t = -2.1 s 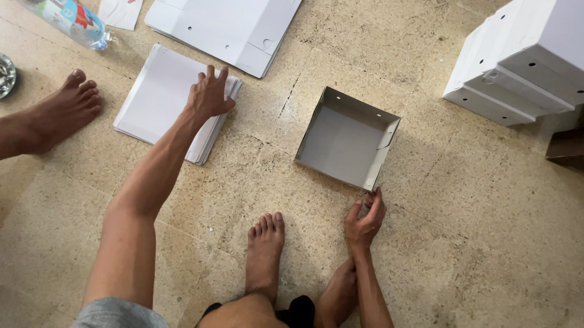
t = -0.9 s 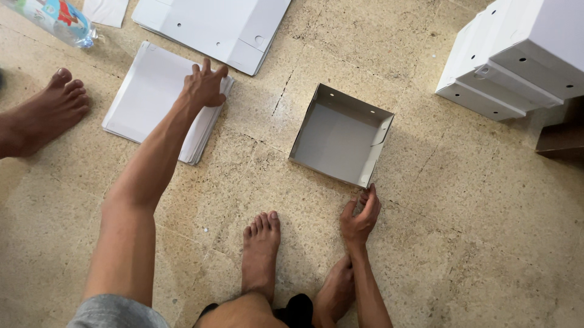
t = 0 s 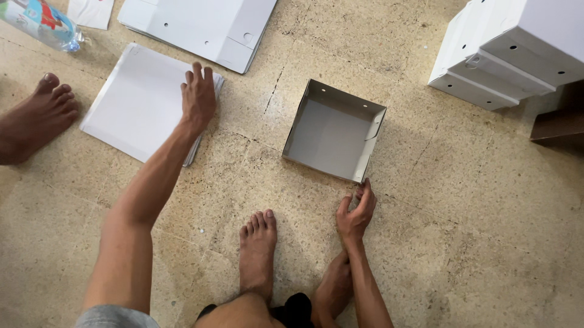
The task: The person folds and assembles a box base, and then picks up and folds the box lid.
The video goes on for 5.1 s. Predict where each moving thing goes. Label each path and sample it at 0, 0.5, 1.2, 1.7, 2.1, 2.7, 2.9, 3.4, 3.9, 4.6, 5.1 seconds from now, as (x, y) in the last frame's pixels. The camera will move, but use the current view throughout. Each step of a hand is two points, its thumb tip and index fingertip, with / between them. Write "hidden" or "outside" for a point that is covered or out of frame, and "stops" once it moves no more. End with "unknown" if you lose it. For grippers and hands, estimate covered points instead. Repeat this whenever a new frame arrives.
open gray cardboard box base: (334, 131) (334, 131) (320, 107) (320, 103) (321, 102) (306, 86) stops
gray and white cardboard box lid: (148, 104) (98, 104) (219, 119) (314, 192) (350, 204) (349, 202) (346, 201) (341, 207) (355, 216) (361, 160) (358, 158)
left hand: (203, 88)/(208, 74) (76, 83)/(79, 57) (123, 135)/(98, 140) (268, 112)/(261, 105) (289, 120)/(271, 107) (265, 95)/(254, 86) (317, 135)/(315, 132) (319, 150)/(324, 146) (360, 162)/(369, 151) (371, 226)/(364, 222) (360, 219)/(353, 217)
right hand: (351, 196)/(367, 180) (348, 194)/(368, 180) (347, 163)/(362, 149) (367, 191)/(358, 196) (399, 212)/(392, 215) (394, 211)/(388, 209) (392, 212)/(386, 213) (388, 212)/(381, 216) (415, 208)/(413, 203) (377, 214)/(375, 212) (370, 207)/(366, 205)

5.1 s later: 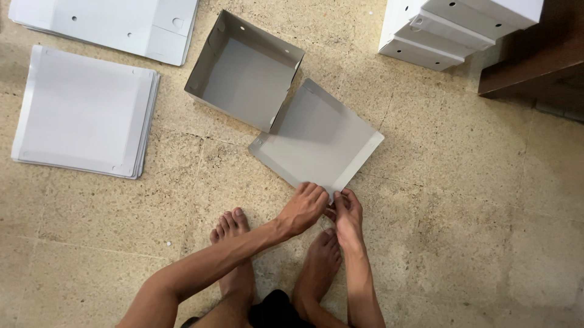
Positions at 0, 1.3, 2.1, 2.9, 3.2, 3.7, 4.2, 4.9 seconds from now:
gray and white cardboard box lid: (316, 142) (312, 132) (312, 131) (310, 129) (310, 128) (312, 126) (309, 123) (305, 120)
left hand: (328, 204)/(321, 203) (320, 189)/(318, 189) (318, 185)/(322, 186) (318, 186)/(321, 185) (317, 183)/(320, 181) (318, 186)/(321, 182) (318, 183)/(320, 177) (317, 185)/(320, 183)
right hand: (336, 190)/(332, 188) (324, 189)/(319, 192) (322, 188)/(320, 191) (320, 186)/(318, 188) (317, 184)/(316, 185) (319, 183)/(318, 183) (321, 181)/(320, 182) (322, 183)/(315, 177)

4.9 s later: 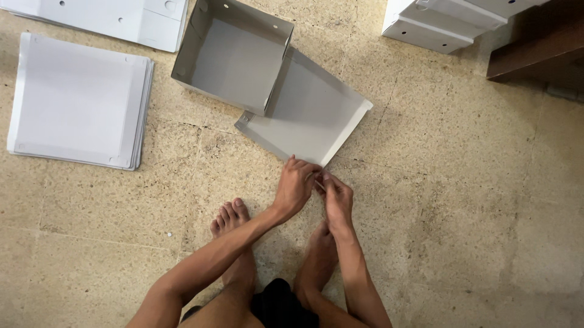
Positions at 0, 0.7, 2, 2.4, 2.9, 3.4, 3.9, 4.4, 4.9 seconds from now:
gray and white cardboard box lid: (304, 109) (299, 109) (316, 131) (351, 174) (351, 173) (352, 172) (352, 171) (351, 171) (350, 166)
left hand: (317, 176)/(320, 174) (311, 176)/(309, 172) (293, 185)/(297, 185) (294, 187)/(294, 180) (296, 178)/(295, 180) (295, 178)/(295, 179) (294, 177)/(294, 179) (289, 177)/(292, 161) (298, 176)/(297, 176)
right hand: (322, 174)/(315, 168) (316, 177)/(311, 167) (302, 187)/(303, 185) (298, 191)/(302, 193) (296, 184)/(298, 180) (299, 178)/(297, 175) (299, 179)/(298, 181) (292, 192)/(302, 177) (304, 190)/(304, 185)

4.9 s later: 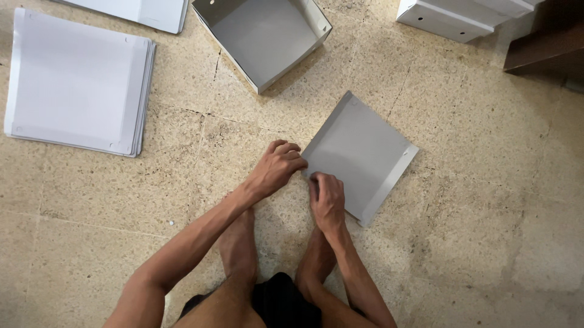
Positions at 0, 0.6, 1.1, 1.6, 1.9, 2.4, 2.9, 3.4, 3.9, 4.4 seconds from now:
gray and white cardboard box lid: (359, 159) (360, 159) (361, 159) (357, 159) (358, 158) (361, 153) (355, 146) (354, 145) (356, 145) (361, 149)
left hand: (304, 168)/(303, 167) (306, 170)/(307, 170) (310, 176)/(307, 174) (304, 175)/(302, 180) (308, 177)/(304, 177) (314, 177)/(312, 175) (313, 180)/(315, 178) (314, 180)/(313, 180) (311, 182)/(311, 181) (311, 180)/(308, 178)
right hand: (309, 182)/(310, 177) (313, 182)/(310, 179) (312, 183)/(309, 181) (310, 183)/(309, 183) (310, 183)/(307, 183) (316, 182)/(312, 182) (321, 186)/(315, 187) (319, 184)/(316, 185) stops

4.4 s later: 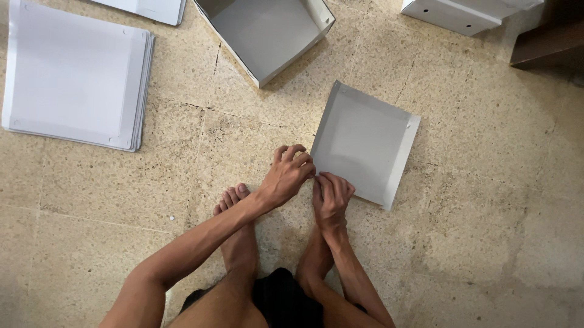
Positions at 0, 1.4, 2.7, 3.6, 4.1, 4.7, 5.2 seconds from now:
gray and white cardboard box lid: (364, 145) (369, 152) (369, 166) stops
left hand: (312, 176)/(310, 174) (313, 174)/(313, 171) (309, 176)/(306, 170) (311, 171)/(309, 166) (313, 167)/(308, 164) (312, 169)/(308, 163) (314, 166)/(311, 160)

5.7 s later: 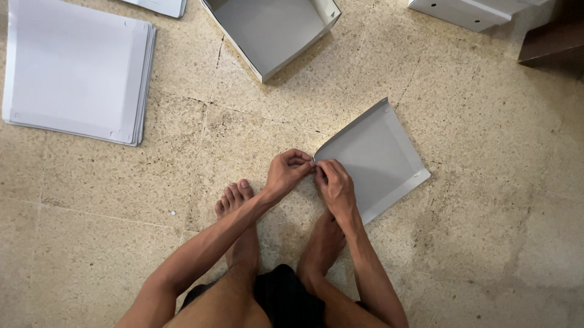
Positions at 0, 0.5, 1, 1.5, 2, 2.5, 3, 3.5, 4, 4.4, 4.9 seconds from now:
left hand: (317, 164)/(313, 159) (316, 164)/(314, 159) (316, 165)/(313, 160) (313, 167)/(317, 160) (313, 166)/(311, 169) (308, 170)/(306, 174) (305, 175)/(304, 175) (306, 178)/(305, 177) (305, 176)/(306, 175) (304, 172)/(305, 170) (303, 174)/(302, 171)
right hand: (318, 168)/(317, 166) (316, 167)/(317, 168) (321, 173)/(315, 168) (318, 167)/(319, 165) (317, 173)/(317, 173) (312, 170)/(310, 173) (311, 170)/(307, 172) (312, 180)/(311, 176) (310, 179)/(310, 175) (308, 176)/(307, 179) (305, 176)/(306, 177)

